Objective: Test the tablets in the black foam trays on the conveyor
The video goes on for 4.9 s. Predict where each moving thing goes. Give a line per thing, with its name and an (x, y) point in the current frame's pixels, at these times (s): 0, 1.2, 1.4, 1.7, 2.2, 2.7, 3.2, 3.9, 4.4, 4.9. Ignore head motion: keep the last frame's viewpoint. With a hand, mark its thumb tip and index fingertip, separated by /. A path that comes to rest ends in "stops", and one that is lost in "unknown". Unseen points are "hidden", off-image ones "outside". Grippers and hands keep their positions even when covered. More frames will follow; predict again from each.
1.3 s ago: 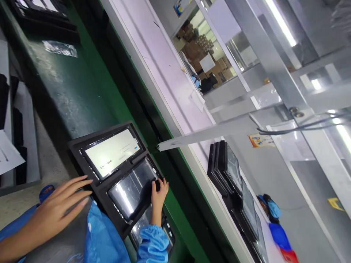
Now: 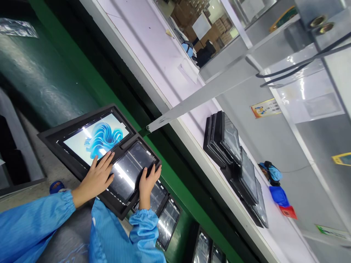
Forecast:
left hand: (113, 172)/(114, 167) (105, 177)/(108, 169) (103, 178)/(108, 169) (103, 180)/(109, 171) (103, 181)/(110, 174) (102, 182)/(110, 175) stops
right hand: (147, 168)/(153, 164) (148, 167)/(153, 163) (147, 173)/(150, 167) (145, 176)/(149, 169) (146, 172)/(150, 166) (145, 172)/(149, 167) (149, 166)/(153, 163) stops

